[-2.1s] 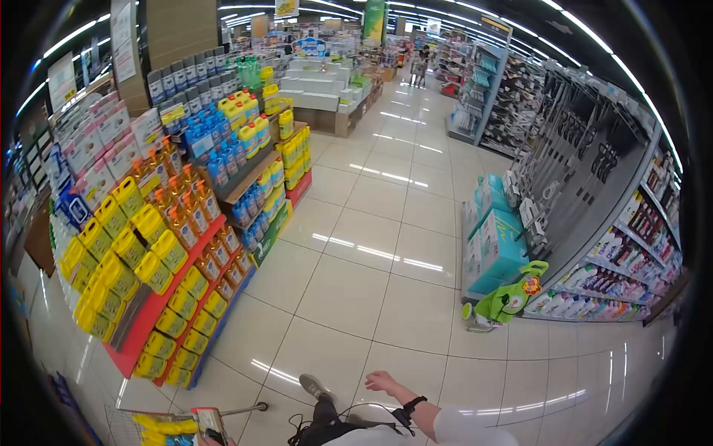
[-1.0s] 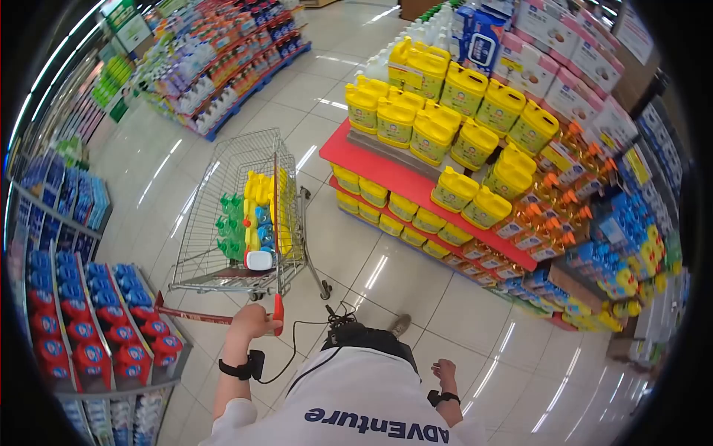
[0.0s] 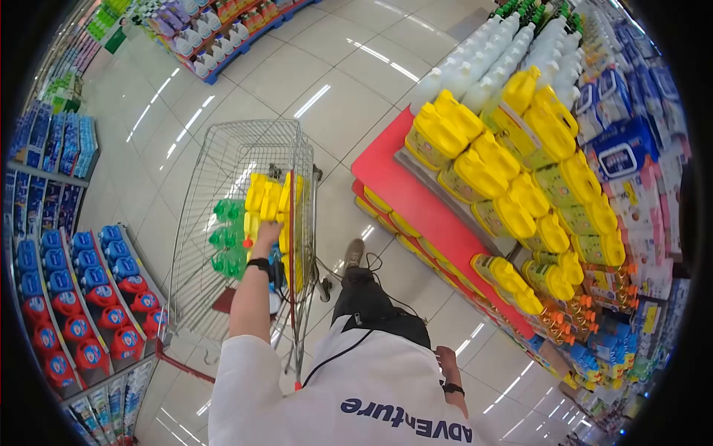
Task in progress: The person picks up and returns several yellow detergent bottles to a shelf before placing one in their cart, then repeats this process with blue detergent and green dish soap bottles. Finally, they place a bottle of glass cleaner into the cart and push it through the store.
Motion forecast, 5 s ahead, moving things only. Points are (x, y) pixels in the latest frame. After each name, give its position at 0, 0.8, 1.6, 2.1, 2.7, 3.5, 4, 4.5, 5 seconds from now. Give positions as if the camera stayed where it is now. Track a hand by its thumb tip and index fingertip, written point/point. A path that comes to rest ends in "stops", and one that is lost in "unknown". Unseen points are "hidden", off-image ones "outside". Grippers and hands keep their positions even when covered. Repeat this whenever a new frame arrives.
yellow detergent jug: (283, 236) (265, 229) (428, 217) (452, 238) (463, 236) (465, 241) (471, 242) stops
yellow detergent jug: (290, 193) (290, 193) (290, 193) (290, 193) (290, 193) (290, 193) (290, 193) (292, 192) (260, 179)
left hand: (284, 223)/(274, 223) (237, 201)/(249, 201) (418, 211)/(428, 196) (394, 193)/(400, 190) (383, 199)/(387, 195) (358, 195)/(362, 191) (254, 190)/(250, 186) (295, 197)/(288, 197) (263, 184)/(268, 190)
right hand: (440, 347)/(437, 347) (410, 260)/(413, 253) (457, 220)/(467, 199) (473, 248)/(481, 237) (489, 250)/(495, 235) (487, 251)/(493, 237) (480, 255)/(488, 241) (459, 281)/(465, 271) (378, 233)/(379, 223)

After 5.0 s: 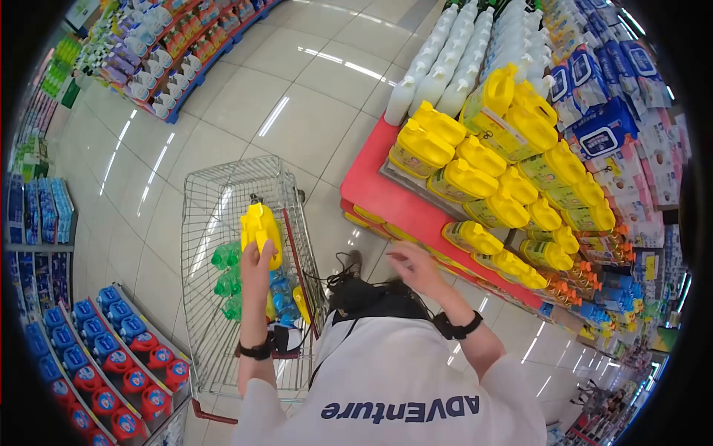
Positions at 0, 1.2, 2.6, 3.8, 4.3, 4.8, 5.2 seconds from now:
yellow detergent jug: (262, 234) (436, 217) (446, 214) stops
yellow detergent jug: (250, 231) (250, 231) (251, 232) (265, 228) (413, 190) (439, 234) (404, 203)
left hand: (268, 241)/(271, 242) (393, 230)/(394, 221) (267, 241)/(253, 240) (262, 238)/(272, 232) (391, 267)/(383, 202) (422, 258)/(427, 218) (397, 224)/(397, 194)
right hand: (391, 263)/(390, 254) (445, 230)/(443, 211) (439, 276)/(440, 270) (378, 271)/(376, 239) (406, 231)/(428, 190) (458, 259)/(471, 215) (424, 211)/(429, 192)

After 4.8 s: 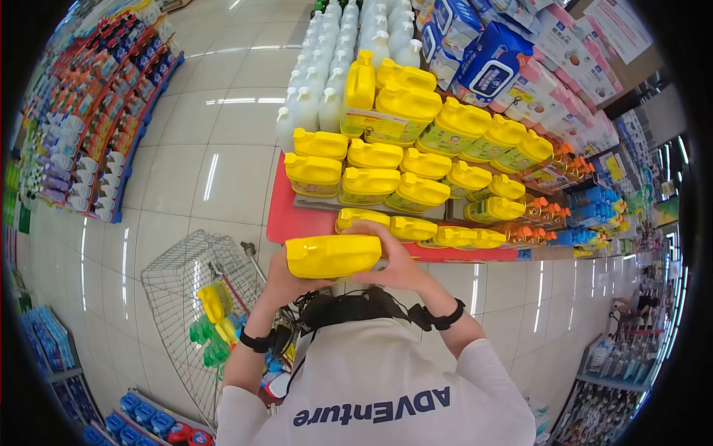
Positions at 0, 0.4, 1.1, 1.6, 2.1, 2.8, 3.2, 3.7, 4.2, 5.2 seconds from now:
yellow detergent jug: (333, 256) (306, 235) (310, 216) stops
yellow detergent jug: (215, 301) (215, 301) (215, 301) (215, 301) (215, 301) (218, 298) (214, 292) (207, 304) (435, 238) (484, 227)
left hand: (330, 284)/(320, 245) (310, 255)/(299, 229) (309, 227)/(300, 207) (288, 240)/(279, 229) (218, 306)/(209, 305) (221, 307)/(215, 302) (211, 294)/(210, 294) (199, 317)/(191, 306) (484, 317)/(476, 265) (487, 257)/(482, 227)
right hand: (352, 277)/(351, 229) (321, 237)/(319, 218) (324, 224)/(327, 213) (336, 235)/(331, 220) (361, 285)/(358, 281) (396, 308)/(397, 302) (404, 307)/(404, 301) (350, 310)/(343, 287) (454, 284)/(482, 244) (543, 241)/(546, 223)

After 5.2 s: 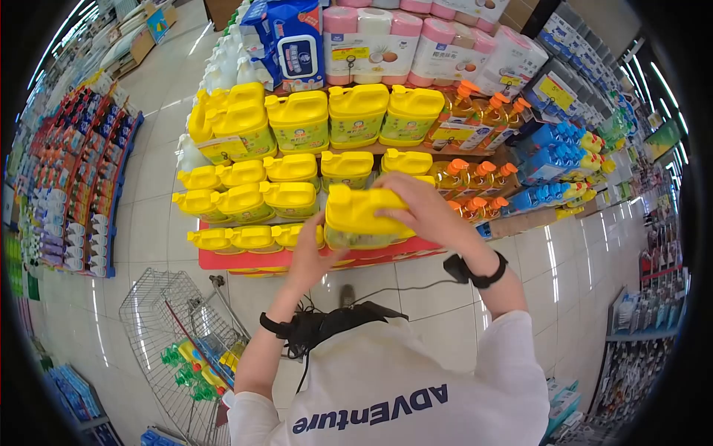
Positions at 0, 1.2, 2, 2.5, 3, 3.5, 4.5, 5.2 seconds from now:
yellow detergent jug: (368, 215) (345, 194) stops
yellow detergent jug: (232, 359) (232, 359) (232, 359) (232, 359) (236, 359) (199, 369) (161, 236) (187, 222)
left hand: (343, 250)/(325, 217) (280, 295)/(274, 284) (249, 309)/(244, 300) (183, 356)/(180, 356) (245, 365)/(241, 365) (197, 374)/(202, 377) (149, 233)/(158, 242) (183, 220)/(188, 227)
right hand: (381, 217)/(382, 191) (356, 192)/(357, 178) (341, 219)/(336, 198) (245, 314)/(241, 305) (208, 320)/(207, 312) (208, 314)/(210, 307) (238, 305)/(243, 297) (237, 305)/(242, 298)

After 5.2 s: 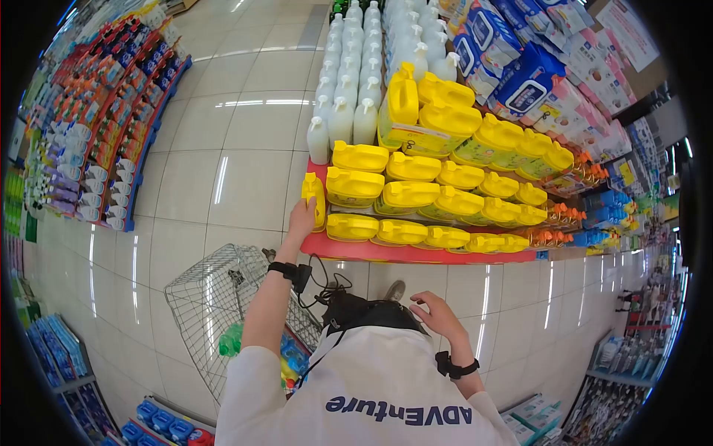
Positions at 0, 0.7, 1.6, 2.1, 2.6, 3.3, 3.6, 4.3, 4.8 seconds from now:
wire shopping cart with red handle: (228, 318) (228, 318) (228, 318) (228, 318) (282, 360) (355, 402) (370, 434) (444, 398) (472, 408)
left hand: (314, 198)/(312, 206) (283, 249)/(286, 249) (334, 354)/(328, 350) unknown

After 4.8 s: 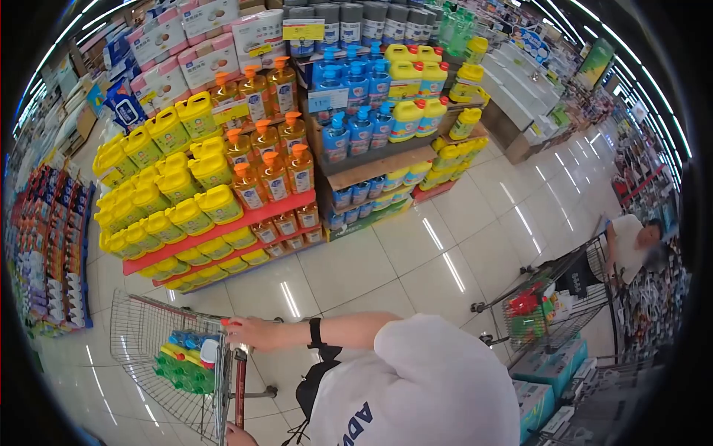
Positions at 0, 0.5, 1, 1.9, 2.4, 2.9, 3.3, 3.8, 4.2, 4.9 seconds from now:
wire shopping cart with red handle: (180, 362) (207, 354) (241, 332) (285, 329) (314, 323) (352, 307) (379, 309) (404, 292) (400, 266) (352, 310)
left hand: (232, 424)/(235, 429) (267, 407)/(267, 415) (311, 381)/(320, 390) (376, 347)/(382, 356) (396, 343)/(405, 350) (430, 321)/(435, 326) (454, 299)/(458, 304) (468, 287)/(464, 296) (438, 233)/(425, 247) (345, 297)/(345, 306)
right hand: (255, 347)/(229, 342) (285, 318)/(261, 310) (314, 276)/(300, 275) (370, 241)/(348, 239) (398, 240)/(379, 239) (428, 223)/(412, 222) (439, 210)/(428, 208) (446, 202)/(437, 197) (447, 195)/(437, 193) (441, 203)/(430, 199)

